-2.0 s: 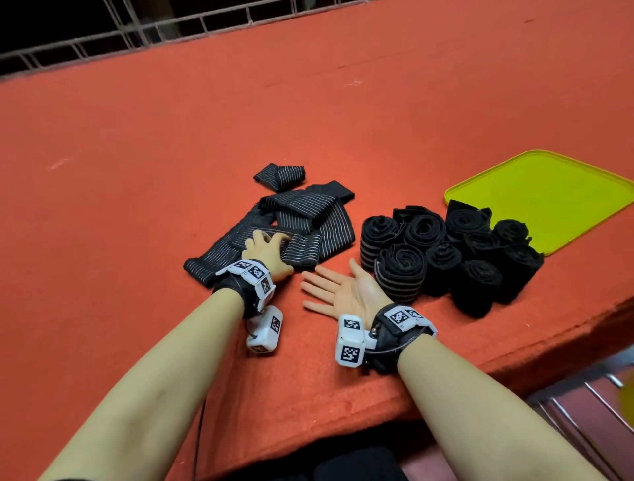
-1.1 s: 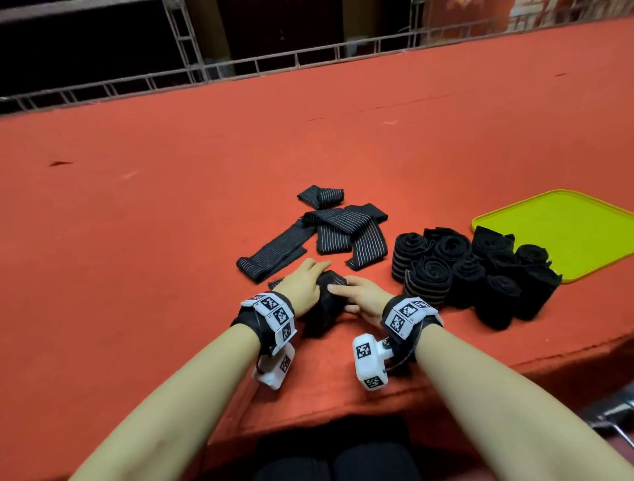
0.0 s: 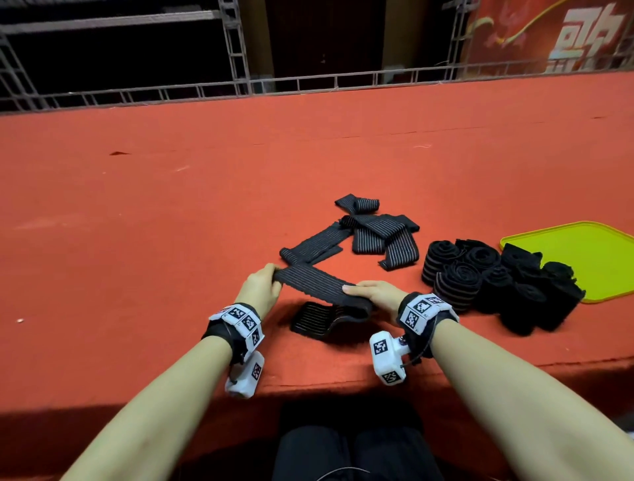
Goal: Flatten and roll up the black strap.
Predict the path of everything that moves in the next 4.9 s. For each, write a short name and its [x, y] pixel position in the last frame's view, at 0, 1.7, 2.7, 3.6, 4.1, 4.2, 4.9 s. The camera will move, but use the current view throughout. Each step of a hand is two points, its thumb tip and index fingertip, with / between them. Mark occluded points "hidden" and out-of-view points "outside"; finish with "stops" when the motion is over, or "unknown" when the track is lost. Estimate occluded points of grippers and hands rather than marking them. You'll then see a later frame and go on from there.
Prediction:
black striped strap: [325, 296] [329, 323] stops
black striped strap with plain patch: [315, 246] [315, 246] [315, 247] [313, 283] [311, 280] [312, 280] [305, 283]
black striped strap: [390, 232] [390, 232] [390, 232] [390, 232] [373, 237] stops
left hand: [276, 280]/[279, 269] [245, 317]/[241, 310] [297, 260]/[283, 251] [304, 286]/[302, 292] [302, 285]/[292, 300] [300, 287]/[296, 299] [287, 287]/[280, 288]
right hand: [340, 287]/[354, 295] [415, 305]/[416, 300] [381, 274]/[381, 281] [365, 277]/[360, 283] [337, 264]/[328, 246] [332, 261]/[330, 249] [326, 259]/[331, 248]

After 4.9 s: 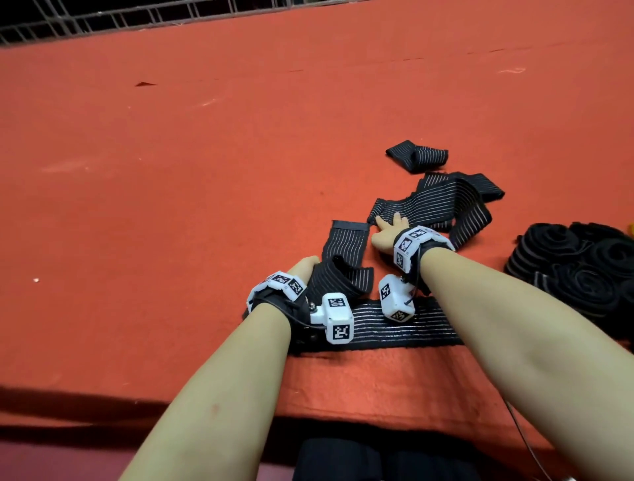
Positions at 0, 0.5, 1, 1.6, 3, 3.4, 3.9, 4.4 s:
black striped strap with plain patch: [343, 266] [348, 277] [389, 257] [400, 302] [372, 338] [371, 335] [368, 332] [366, 333]
left hand: [319, 266]/[310, 269] [353, 274]/[346, 264] [342, 273]/[366, 254] [280, 282]/[291, 278] [246, 324]/[241, 337] [250, 321]/[245, 329] [247, 315]/[244, 323] [247, 319]/[235, 334]
right hand: [371, 232]/[379, 217] [350, 248]/[355, 257] [406, 221]/[391, 230] [480, 267]/[479, 263] [500, 298]/[501, 301] [507, 303]/[505, 306] [517, 315]/[511, 314] [518, 319]/[506, 313]

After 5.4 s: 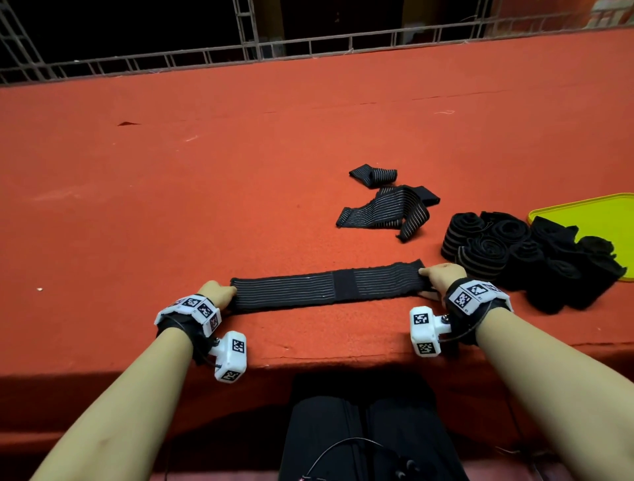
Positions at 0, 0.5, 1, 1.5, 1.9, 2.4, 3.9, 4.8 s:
black striped strap with plain patch: [330, 287] [330, 288] [334, 287] [331, 289] [329, 288] [344, 287] [294, 292] [334, 290]
left hand: [232, 292]/[228, 305] [234, 290]/[221, 291] [295, 283]/[294, 286] [287, 285]/[286, 287] [287, 285]/[286, 286] [329, 282]/[337, 278] [362, 274]/[367, 275] [326, 282]/[328, 284]
right hand: [419, 270]/[426, 268] [422, 275]/[427, 273] [413, 272]/[415, 271] [404, 271]/[403, 275] [407, 277]/[409, 272] [402, 280]/[410, 269] [372, 272]/[374, 276] [338, 286]/[357, 274]

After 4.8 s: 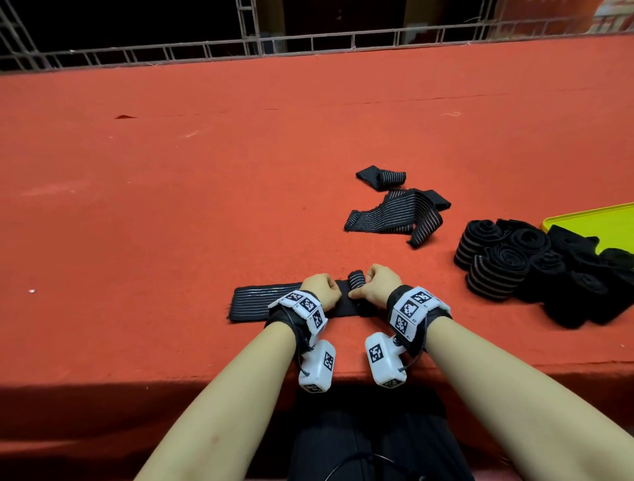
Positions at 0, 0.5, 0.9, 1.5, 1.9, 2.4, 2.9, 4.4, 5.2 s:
black striped strap with plain patch: [345, 298] [334, 297] [319, 296] [300, 297] [322, 294] [305, 294] [297, 297] [255, 301] [238, 297]
left hand: [336, 289]/[338, 292] [334, 281]/[329, 286] [306, 288]/[310, 290] [307, 281]/[300, 292] [324, 283]/[312, 289] [304, 285]/[298, 295] [295, 287]/[290, 292] [254, 287]/[244, 286] [234, 285]/[228, 292]
right hand: [349, 294]/[369, 282] [340, 286]/[343, 286] [315, 288]/[328, 289] [303, 285]/[306, 281] [325, 286]/[332, 285] [308, 289]/[311, 288] [302, 294]/[307, 293] [252, 293]/[267, 288] [230, 289]/[244, 292]

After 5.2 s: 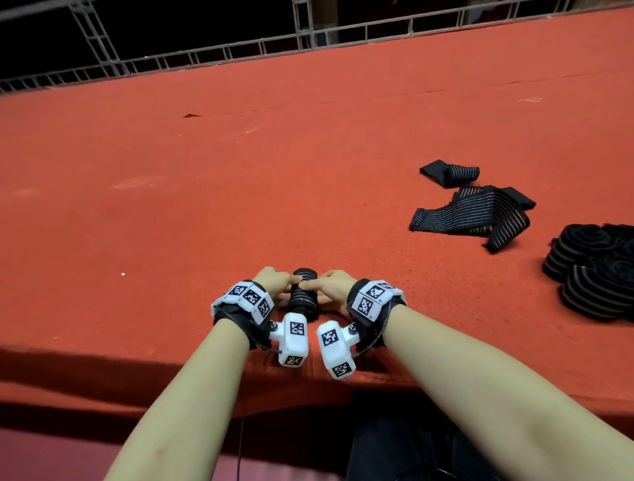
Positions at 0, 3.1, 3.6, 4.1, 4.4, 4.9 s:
black striped strap with plain patch: [304, 294] outside outside stops
black striped strap: [475, 213] [475, 213] [475, 213] [475, 213] [476, 206] [456, 224]
left hand: [299, 281]/[292, 288] outside [507, 253]/[500, 248] [465, 231]/[468, 216] [457, 225]/[455, 212] [407, 222]/[406, 215]

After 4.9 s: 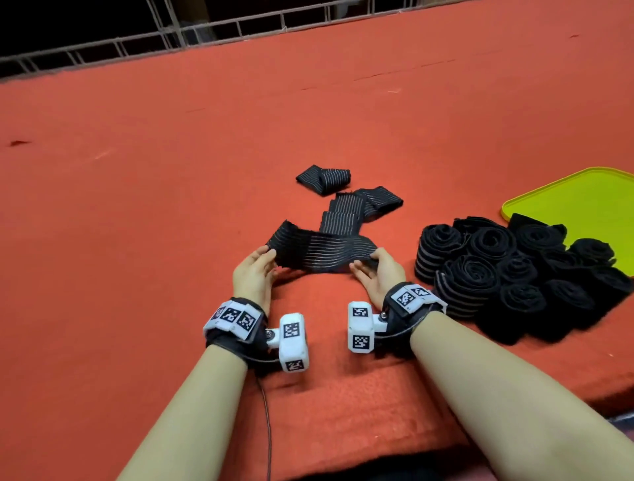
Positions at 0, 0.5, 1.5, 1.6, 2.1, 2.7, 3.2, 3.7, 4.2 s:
black striped strap: [322, 251] [283, 305] [270, 380] [268, 384] [296, 374] stops
black striped strap: [343, 215] [343, 215] [343, 215] [343, 215] [344, 220] [322, 212] [284, 279] [260, 292] [291, 264]
left hand: [275, 255]/[270, 249] [198, 308]/[192, 294] [149, 380]/[157, 394] [147, 376]/[137, 376] [218, 328]/[224, 334] [211, 325]/[219, 329] [261, 290]/[268, 276] [188, 309]/[207, 287] [253, 286]/[258, 293]
right hand: [368, 258]/[367, 256] [372, 285]/[377, 279] [387, 310]/[387, 313] [387, 299]/[394, 302] [347, 240]/[358, 232] [318, 227]/[324, 238] [289, 278]/[290, 282] [325, 276]/[323, 287] [293, 255]/[293, 256]

